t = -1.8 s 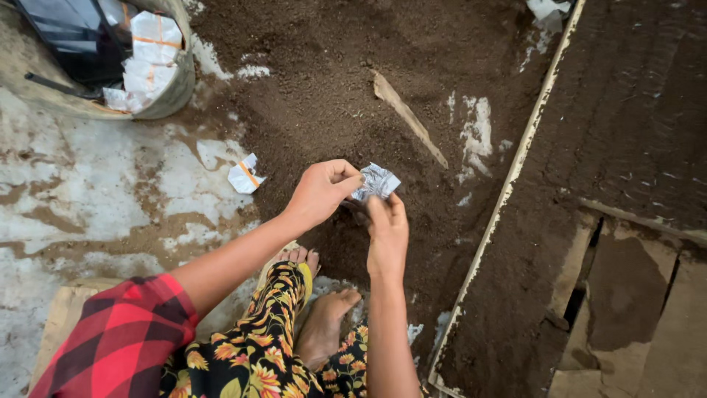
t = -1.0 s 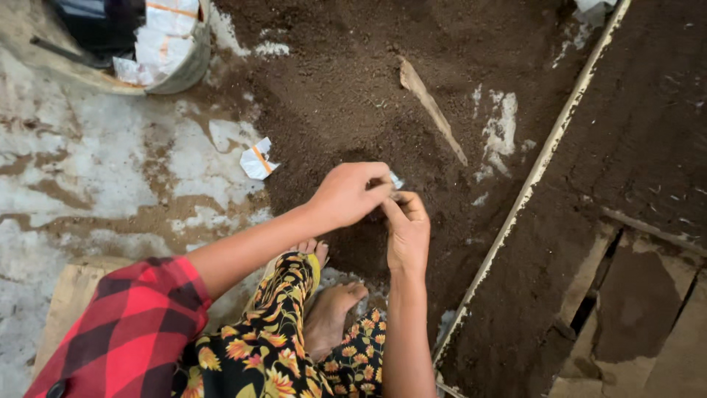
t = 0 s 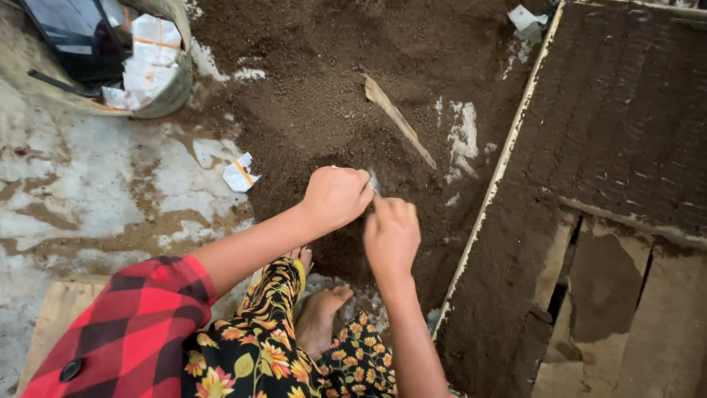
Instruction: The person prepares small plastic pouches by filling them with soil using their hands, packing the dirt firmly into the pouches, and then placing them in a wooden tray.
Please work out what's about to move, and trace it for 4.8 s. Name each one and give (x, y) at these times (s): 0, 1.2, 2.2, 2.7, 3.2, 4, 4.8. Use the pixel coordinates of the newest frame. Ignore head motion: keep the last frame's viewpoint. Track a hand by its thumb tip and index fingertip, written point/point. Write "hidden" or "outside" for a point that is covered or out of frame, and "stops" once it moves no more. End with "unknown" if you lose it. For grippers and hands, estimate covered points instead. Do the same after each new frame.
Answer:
small stack of whitish plastic pouches: hidden hidden hidden hidden (329, 166) (359, 174) (359, 174)
small clear plastic pouch: (373, 185) (392, 179) (360, 220) (365, 247) (365, 235) (366, 216) (398, 216)
left hand: (370, 184)/(354, 191) (385, 190)/(366, 163) (362, 223)/(363, 200) (357, 240)/(358, 242) (312, 153)/(329, 160) (360, 197)/(371, 205) (389, 220)/(389, 216)
right hand: (377, 213)/(373, 200) (381, 201)/(389, 199) (360, 248)/(366, 243) (366, 259)/(370, 249) (318, 193)/(324, 189) (400, 215)/(412, 220) (411, 229)/(422, 215)

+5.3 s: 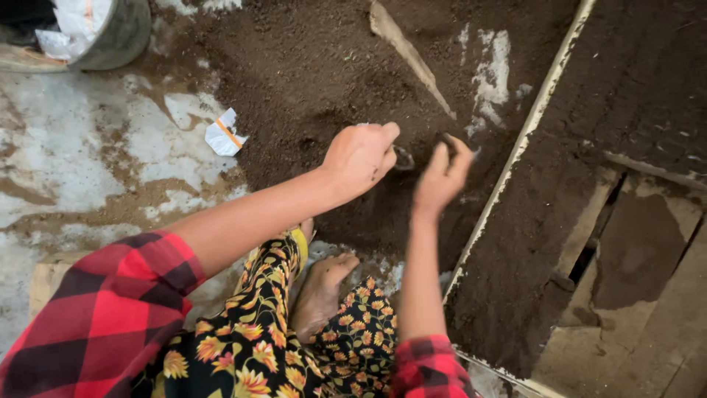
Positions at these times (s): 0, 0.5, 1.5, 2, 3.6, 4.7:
small stack of whitish plastic pouches: (363, 133) (363, 133) (363, 133) (363, 133) (363, 133) (353, 105)
small clear plastic pouch: (402, 159) (402, 164) (401, 172) (400, 160) (575, 273) hidden
left hand: (390, 153)/(382, 149) (395, 168)/(390, 161) (394, 172)/(384, 173) (387, 164)/(375, 166) (296, 164)/(291, 162) (336, 101)/(328, 125)
right hand: (431, 150)/(437, 145) (450, 162)/(459, 147) (391, 193)/(409, 163) (413, 182)/(424, 161) (571, 269)/(570, 263) unknown

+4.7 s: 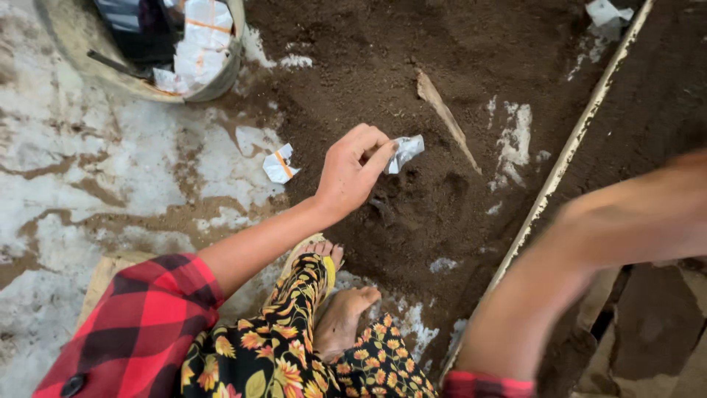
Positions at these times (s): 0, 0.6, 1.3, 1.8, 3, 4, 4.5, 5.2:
small stack of whitish plastic pouches: (404, 151) (410, 175) (410, 187) (430, 202) hidden hidden hidden hidden
flat wooden stick: (446, 119) (446, 119) (446, 119) (446, 119) (446, 119) (446, 119) (437, 103) (456, 83)
small clear plastic pouch: hidden hidden hidden hidden (415, 214) (402, 192) (383, 196) (376, 164)
left hand: (392, 147)/(383, 165) (403, 167)/(394, 178) (414, 181)/(412, 183) (463, 259)/(470, 215) (415, 221)/(410, 222) (385, 193)/(399, 197) (373, 186)/(387, 195) (363, 159)/(380, 165)

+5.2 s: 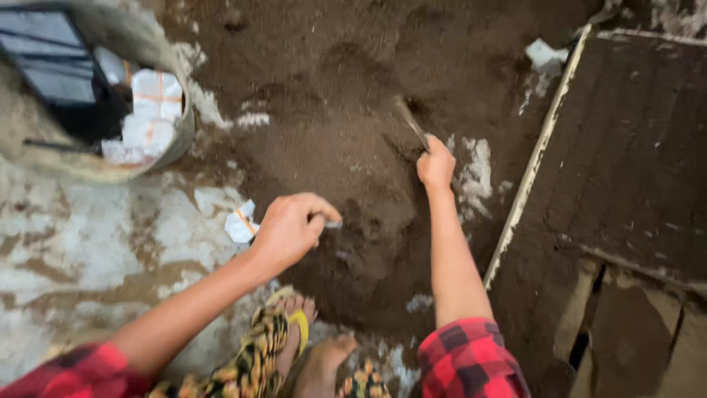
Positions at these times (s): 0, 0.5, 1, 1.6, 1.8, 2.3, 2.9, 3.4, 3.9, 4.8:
flat wooden stick: (413, 124) (364, 138) (357, 144) stops
small clear plastic pouch: (333, 223) (361, 251) (374, 253) (385, 253) (389, 254) (397, 254) (396, 247) (386, 261) (388, 253) (388, 249)
left hand: (319, 220)/(337, 224) (350, 244)/(365, 249) (363, 252)/(378, 254) (390, 279)/(392, 263) (390, 275)/(396, 260) (393, 256)/(384, 247) (384, 252)/(381, 241) (372, 263)/(379, 257) (377, 244)/(370, 246) (379, 245)/(374, 241)
right hand: (426, 156)/(425, 147) (362, 161)/(366, 130) (434, 215)/(440, 210) (425, 242)/(431, 230) (416, 278)/(421, 265) (392, 262)/(403, 259) (384, 261)/(397, 248) (384, 277)/(394, 268) (384, 261)/(406, 249) (404, 226)/(415, 216)

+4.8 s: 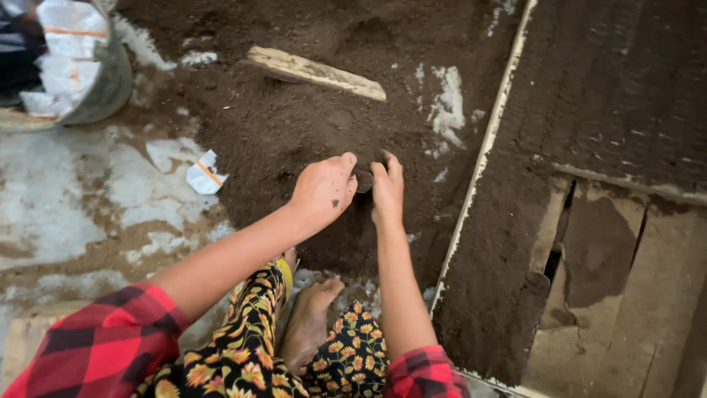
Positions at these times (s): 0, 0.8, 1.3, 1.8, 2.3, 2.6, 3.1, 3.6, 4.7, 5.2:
small clear plastic pouch: (361, 180) (474, 232) (558, 271) hidden hidden hidden hidden hidden hidden hidden
small clear plastic pouch: hidden hidden hidden hidden hidden (328, 202) (329, 207) (339, 199) (370, 186) (361, 198)
left hand: (351, 177)/(346, 174) (384, 205)/(380, 193) (365, 198)/(361, 192) (261, 145)/(262, 148) (316, 205)/(322, 187) (312, 201)/(316, 192) (317, 209)/(318, 196) (321, 202)/(319, 194) (375, 189)/(351, 182) (354, 174)/(354, 175)
right hand: (376, 158)/(388, 148) (480, 253)/(487, 229) (540, 271)/(540, 266) (500, 239)/(495, 233) (340, 219)/(352, 195) (346, 212)/(354, 197) (337, 216)/(342, 203) (349, 204)/(355, 200) (375, 198)/(387, 197) (355, 207)/(363, 199)

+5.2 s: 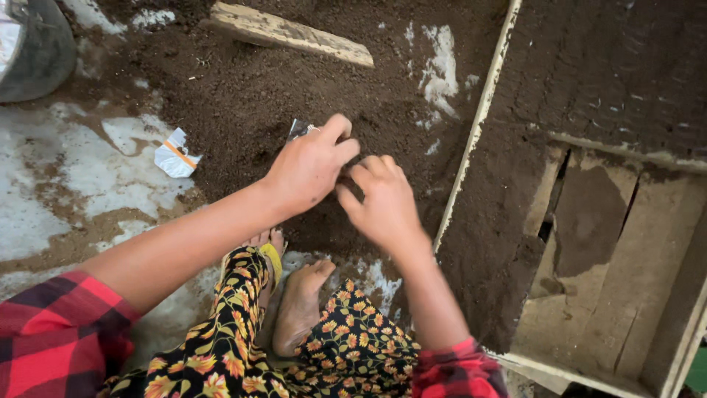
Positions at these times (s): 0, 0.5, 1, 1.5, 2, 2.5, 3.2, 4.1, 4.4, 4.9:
small clear plastic pouch: (349, 177) (362, 168) (369, 171) (359, 173) (358, 176) (359, 189) (541, 228) hidden hidden hidden
small clear plastic pouch: (299, 130) (299, 130) (299, 130) (299, 130) (299, 130) (299, 130) (299, 130) (340, 167) (344, 164) (354, 172)
left hand: (341, 151)/(341, 152) (354, 155)/(355, 166) (360, 189)/(359, 182) (344, 160)/(337, 160) (345, 175)/(342, 163) (348, 175)/(342, 171) (297, 157)/(278, 137) (323, 179)/(336, 140) (344, 177)/(327, 170) (345, 174)/(339, 174)
right hand: (343, 187)/(352, 178) (391, 105)/(386, 101) (433, 168)/(429, 146) (360, 180)/(372, 168) (368, 186)/(364, 167) (362, 187)/(368, 163) (542, 238)/(541, 218) (349, 176)/(357, 152) (351, 171)/(360, 167) (351, 185)/(375, 182)

